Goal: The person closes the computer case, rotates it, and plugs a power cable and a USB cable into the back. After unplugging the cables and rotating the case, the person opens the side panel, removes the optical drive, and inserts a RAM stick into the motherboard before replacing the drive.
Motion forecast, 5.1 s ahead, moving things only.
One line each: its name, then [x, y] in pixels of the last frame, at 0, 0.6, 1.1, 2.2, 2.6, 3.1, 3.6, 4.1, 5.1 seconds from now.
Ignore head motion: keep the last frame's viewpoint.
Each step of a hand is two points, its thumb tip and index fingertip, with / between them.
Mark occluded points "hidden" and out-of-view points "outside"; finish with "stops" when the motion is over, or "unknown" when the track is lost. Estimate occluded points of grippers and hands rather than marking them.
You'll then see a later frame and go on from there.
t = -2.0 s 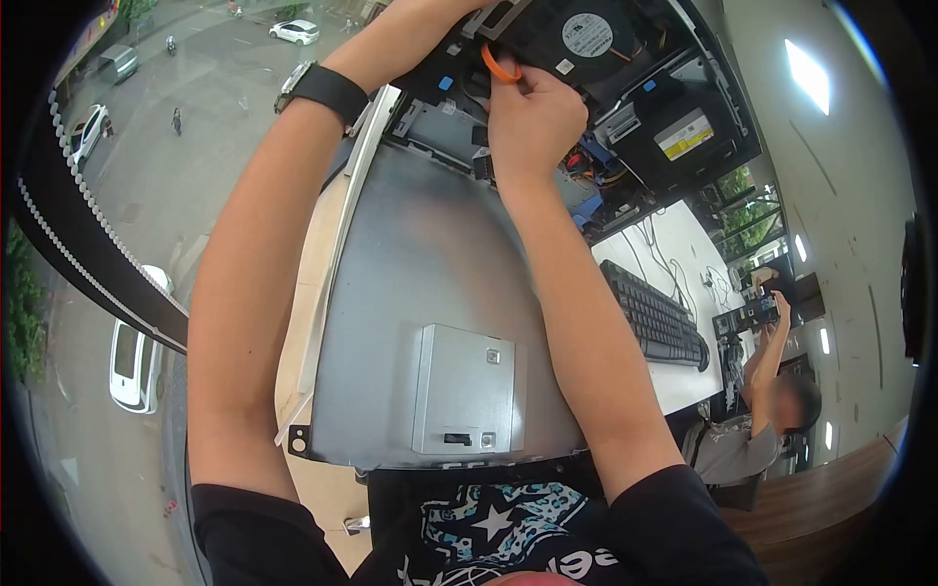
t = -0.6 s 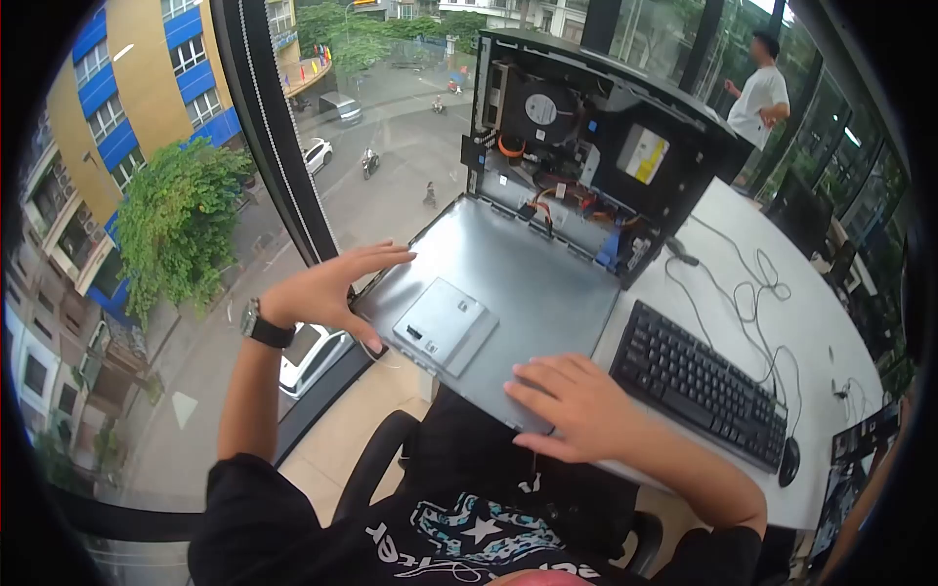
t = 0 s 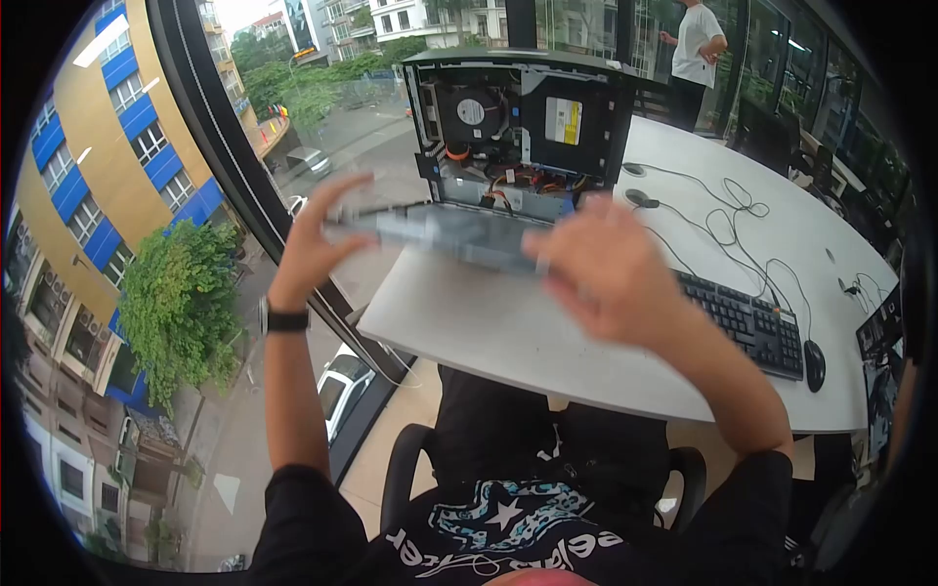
black desktop computer case: [520, 132] [528, 127] [526, 123] [540, 135] [544, 141] [537, 153] [503, 177] [494, 186] [522, 157]
metal case side panel: [447, 234] [514, 148] [515, 158] [535, 153] [536, 165] [518, 191] hidden hidden hidden
left hand: [378, 247]/[364, 176] [471, 26]/[469, 52] [466, 20]/[468, 48] [460, 48]/[467, 48] [447, 47]/[462, 50] [457, 47]/[474, 53] [463, 47]/[493, 57] [466, 43]/[491, 39] [561, 190]/[438, 108]
right hand: [553, 281]/[542, 249] [520, 56]/[560, 56] [519, 43]/[556, 57] [527, 104]/[517, 130] [540, 116]/[526, 140] [541, 119]/[527, 136] [518, 131]/[506, 146] [479, 105]/[472, 124] [540, 102]/[526, 111]

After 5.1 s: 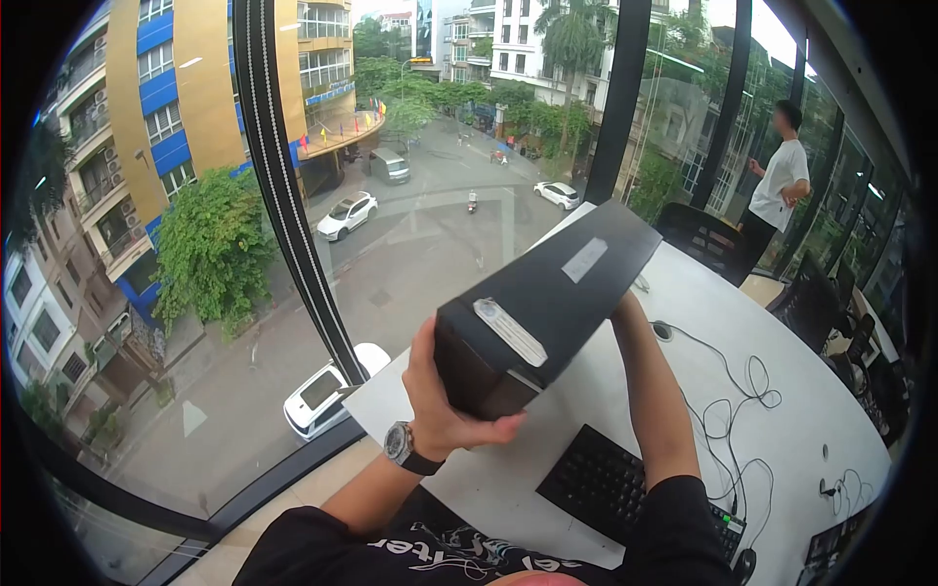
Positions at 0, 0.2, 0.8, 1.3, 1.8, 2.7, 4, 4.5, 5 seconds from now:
black desktop computer case: [539, 315] [530, 313] [535, 299] [535, 296] [549, 284] [544, 285] [543, 277] stops
black power cable: [654, 377] [654, 377] [654, 377] [654, 377] [654, 377] [626, 397] stops
left hand: [521, 415]/[433, 312] [504, 395]/[413, 296] [427, 313]/[409, 232] [421, 296]/[433, 276] [449, 233]/[475, 231] [445, 231]/[460, 224] stops
right hand: [584, 255]/[569, 256] [578, 260]/[564, 261] [620, 276]/[608, 267] [637, 296]/[618, 289] [652, 343]/[642, 334] [625, 409]/[637, 398] [619, 406]/[631, 400] stops

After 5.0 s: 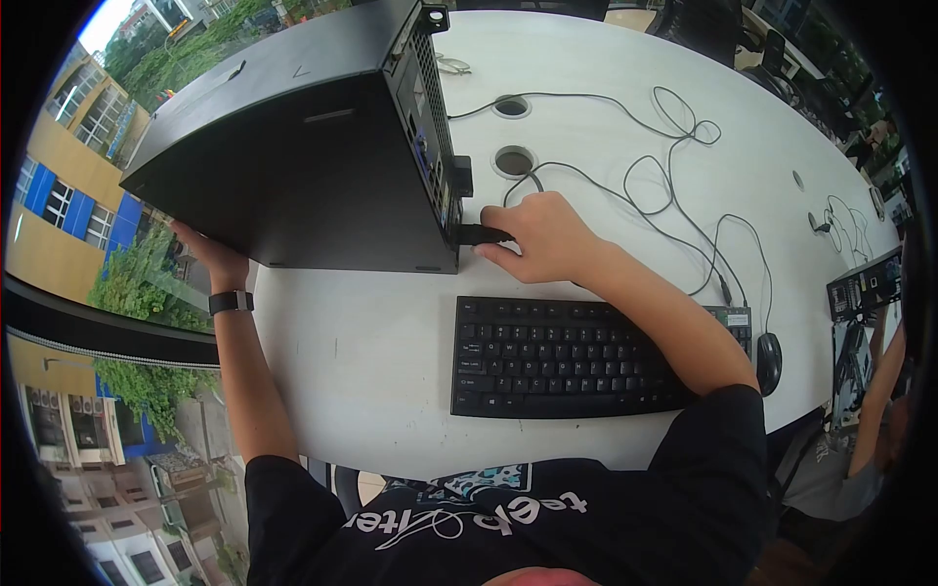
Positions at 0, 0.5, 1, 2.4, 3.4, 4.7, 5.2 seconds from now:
black keyboard USB cable: [598, 185] [598, 185] [598, 185] [598, 185] [616, 195] [644, 225] [626, 215]
right hand: [486, 252]/[498, 234] [485, 252]/[499, 236] [491, 252]/[507, 231] [476, 253]/[492, 236] [738, 234]/[747, 248] [849, 306]/[847, 297] [684, 143]/[638, 137]

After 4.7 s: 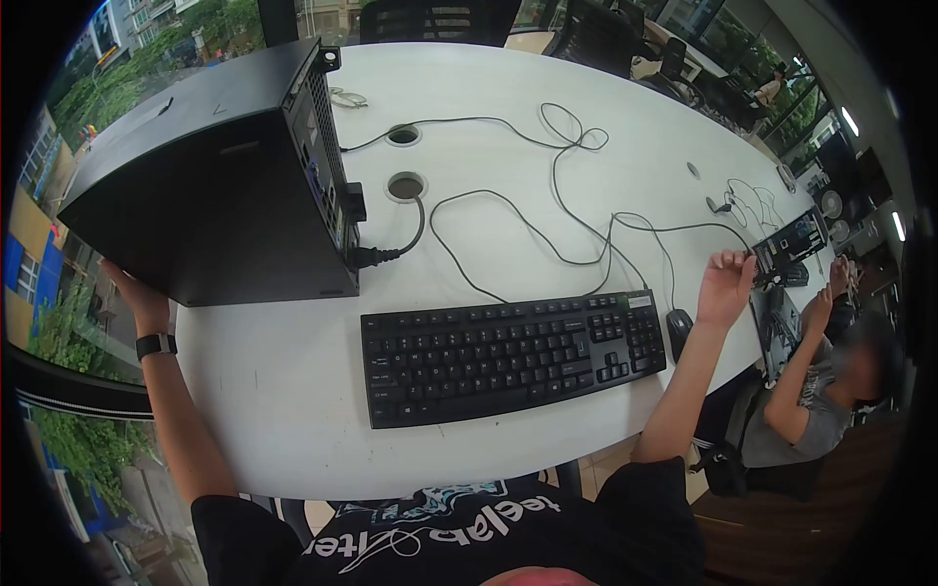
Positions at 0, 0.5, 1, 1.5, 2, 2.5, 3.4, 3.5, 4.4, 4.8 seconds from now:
black desktop computer case: [220, 183] [224, 189] [227, 193] [222, 188] [220, 188] [218, 187] [204, 191] stops
black keyboard USB cable: [535, 231] [500, 212] [531, 213] [515, 211] [525, 197] [538, 198] [531, 237] [466, 265] [492, 272] [492, 272]
right hand: [754, 264]/[749, 258] [534, 139]/[498, 143] [367, 222]/[393, 221] [365, 241]/[394, 238] [364, 235]/[390, 239] [380, 235]/[386, 227] [355, 231]/[366, 219] [352, 229]/[367, 221] [404, 192]/[403, 195] [365, 213]/[372, 222]

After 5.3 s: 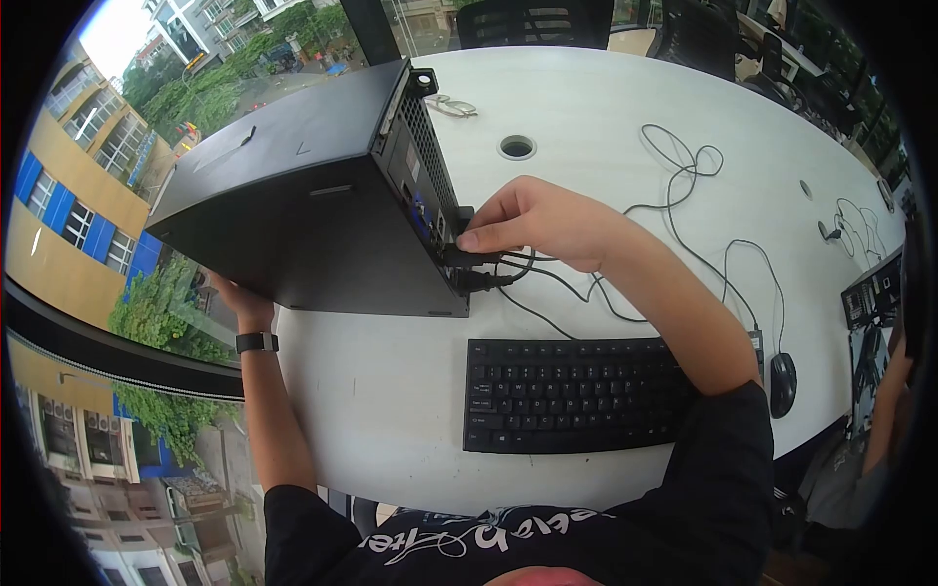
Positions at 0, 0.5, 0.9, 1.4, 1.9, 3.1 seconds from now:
black desktop computer case: [315, 202] [349, 223] [483, 120] [461, 125] [436, 143] [415, 175]
black mouse USB cable: [686, 170] [614, 38] [721, 241] stops
left hand: [205, 261]/[223, 235] [335, 275]/[355, 242] [307, 201]/[339, 173] [297, 249]/[329, 224] [286, 290]/[316, 257] [348, 424]/[362, 404]
right hand: [461, 248]/[461, 250] [556, 158]/[550, 166] [525, 144]/[543, 77] [487, 134]/[514, 83] [445, 262]/[546, 209] [473, 258]/[472, 228]

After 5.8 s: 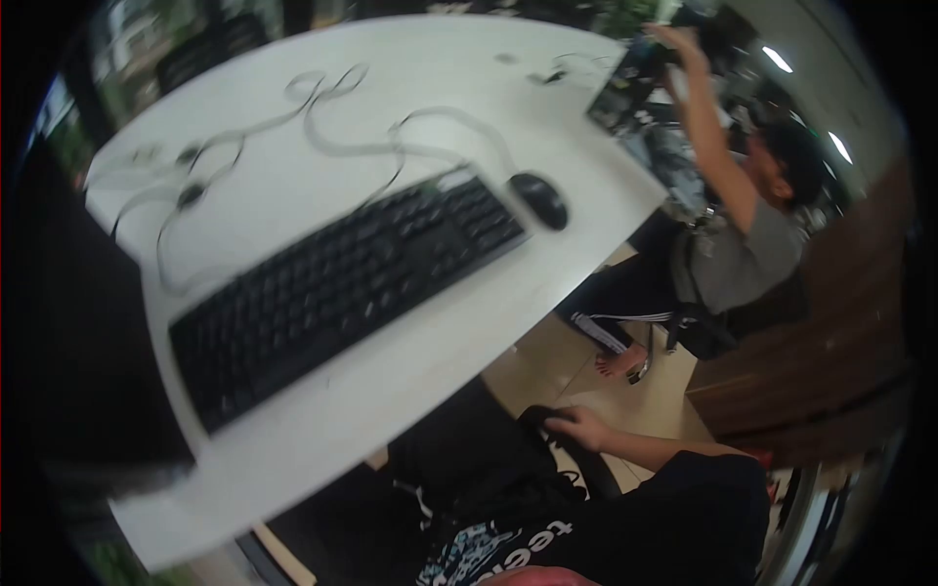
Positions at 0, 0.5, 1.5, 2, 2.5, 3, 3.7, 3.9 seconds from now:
black power cable: [147, 202] [147, 202] [147, 202] [303, 319] [283, 334] [293, 310] [292, 360] [292, 360]

